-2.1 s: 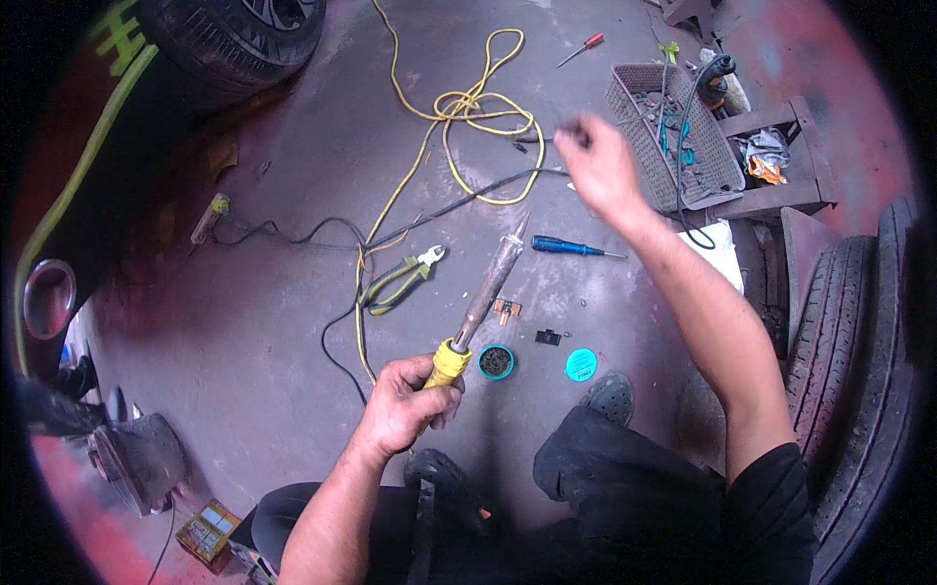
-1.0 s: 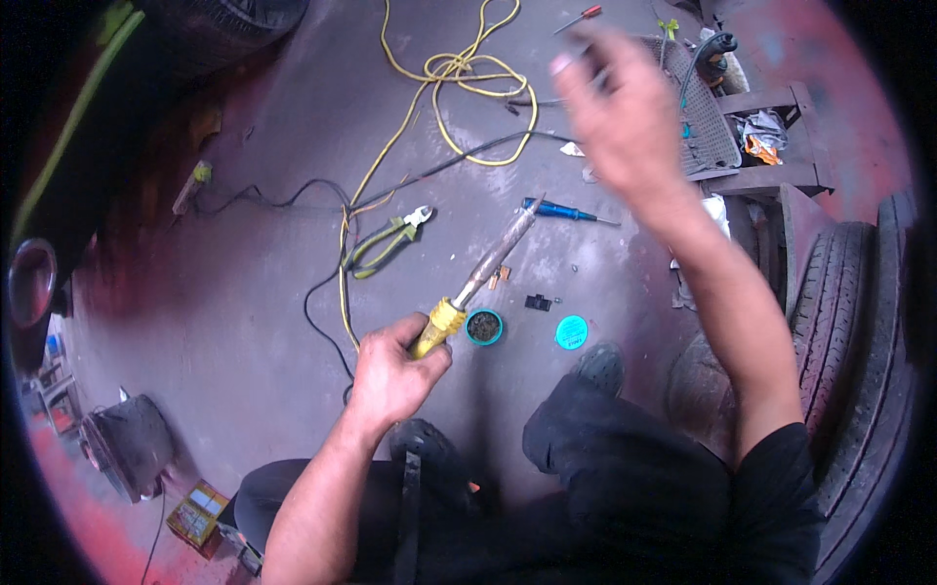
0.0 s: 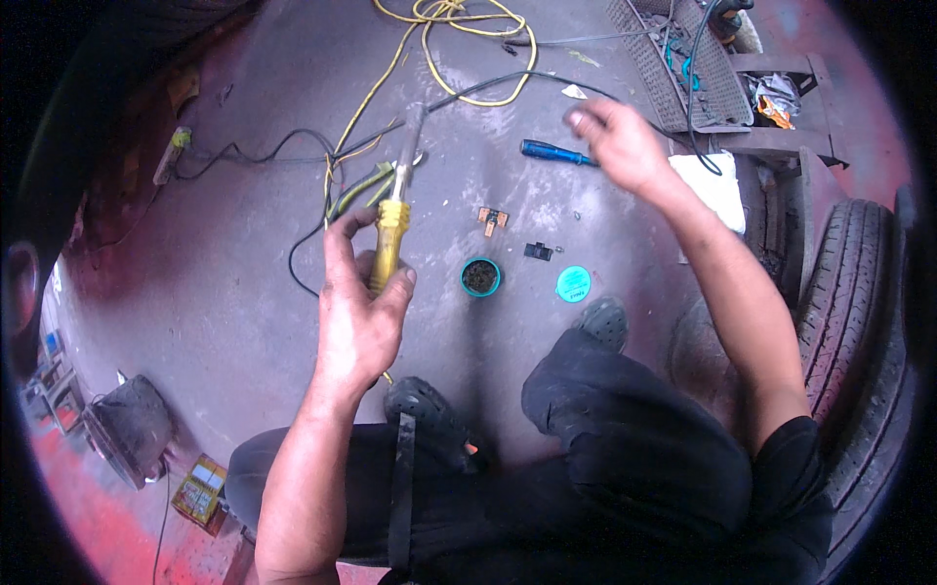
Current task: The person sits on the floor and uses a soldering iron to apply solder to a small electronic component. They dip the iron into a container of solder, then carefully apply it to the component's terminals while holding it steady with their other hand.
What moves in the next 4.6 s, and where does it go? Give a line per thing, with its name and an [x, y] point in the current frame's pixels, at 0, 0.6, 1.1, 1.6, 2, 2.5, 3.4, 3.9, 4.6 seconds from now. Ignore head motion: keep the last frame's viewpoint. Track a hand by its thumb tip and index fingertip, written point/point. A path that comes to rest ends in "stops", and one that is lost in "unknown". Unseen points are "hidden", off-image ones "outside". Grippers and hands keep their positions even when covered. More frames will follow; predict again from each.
yellow-handled soldering iron: [392, 216] [432, 236] [416, 235] [408, 222] [414, 219] [433, 227] [443, 224] hidden hidden
coil of solder wire: hidden [545, 214] [512, 222] stops
left hand: [401, 272]/[379, 232] [440, 385]/[435, 290] [380, 254]/[378, 240] [368, 231]/[374, 223] [381, 227]/[381, 220] [408, 234]/[405, 228] [423, 231]/[416, 226] unknown
right hand: [574, 115]/[578, 119] [547, 218]/[547, 213] [520, 228]/[528, 226] stops

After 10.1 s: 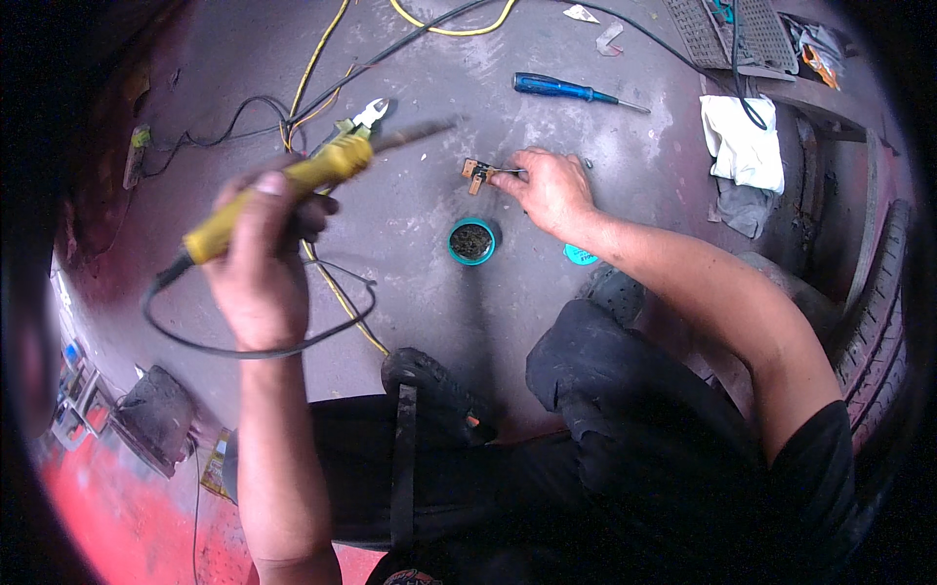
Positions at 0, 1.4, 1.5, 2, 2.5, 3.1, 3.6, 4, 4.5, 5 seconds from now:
yellow-handled soldering iron: [347, 155] [354, 169] [352, 183] [447, 282] [369, 283] [412, 286] [419, 259] [408, 240] [470, 127] [470, 128]
small electronic component with copper terminals: [479, 174] [499, 159] [494, 161] [498, 159] [496, 137] [483, 143] stops
round teal lid: [580, 254] [580, 254] [580, 254] [580, 254] [580, 254] [580, 254] [580, 254] [580, 254] [579, 239] [580, 187]
coil of solder wire: [512, 171] [511, 145] [521, 141] [557, 245] [516, 126] [509, 162] [507, 166] hidden hidden hidden
left hand: [270, 184]/[294, 167] [294, 200]/[308, 176] [301, 217]/[314, 190] [464, 392]/[446, 341] [387, 356]/[374, 328] [418, 307]/[393, 300] [424, 278]/[403, 274] [420, 253]/[399, 251] [470, 150]/[455, 130] [469, 150]/[454, 136]
right hand: [502, 176]/[513, 173] [507, 147]/[512, 135] [524, 145]/[532, 134] [561, 172]/[557, 190] [509, 139]/[513, 125] [512, 163]/[516, 162] [509, 164]/[507, 173] [573, 230]/[590, 198] [584, 267]/[595, 217] [577, 214]/[601, 169]

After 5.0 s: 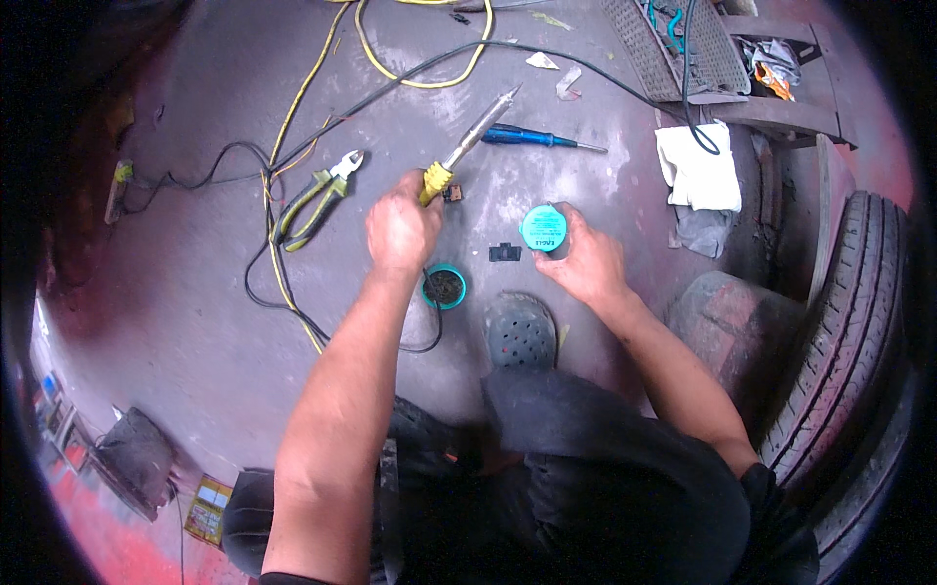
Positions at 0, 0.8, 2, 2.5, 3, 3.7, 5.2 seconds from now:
yellow-handled soldering iron: [438, 177] [436, 170] [423, 314] [430, 306] stops
round teal lid: [543, 228] [467, 195] stops
left hand: [437, 198]/[423, 186] [433, 194]/[416, 183] [428, 347]/[408, 329] [433, 336]/[414, 323] stops
right hand: [541, 254]/[562, 209] [478, 230]/[498, 166] [491, 207]/[494, 203] [485, 205]/[485, 205] stops

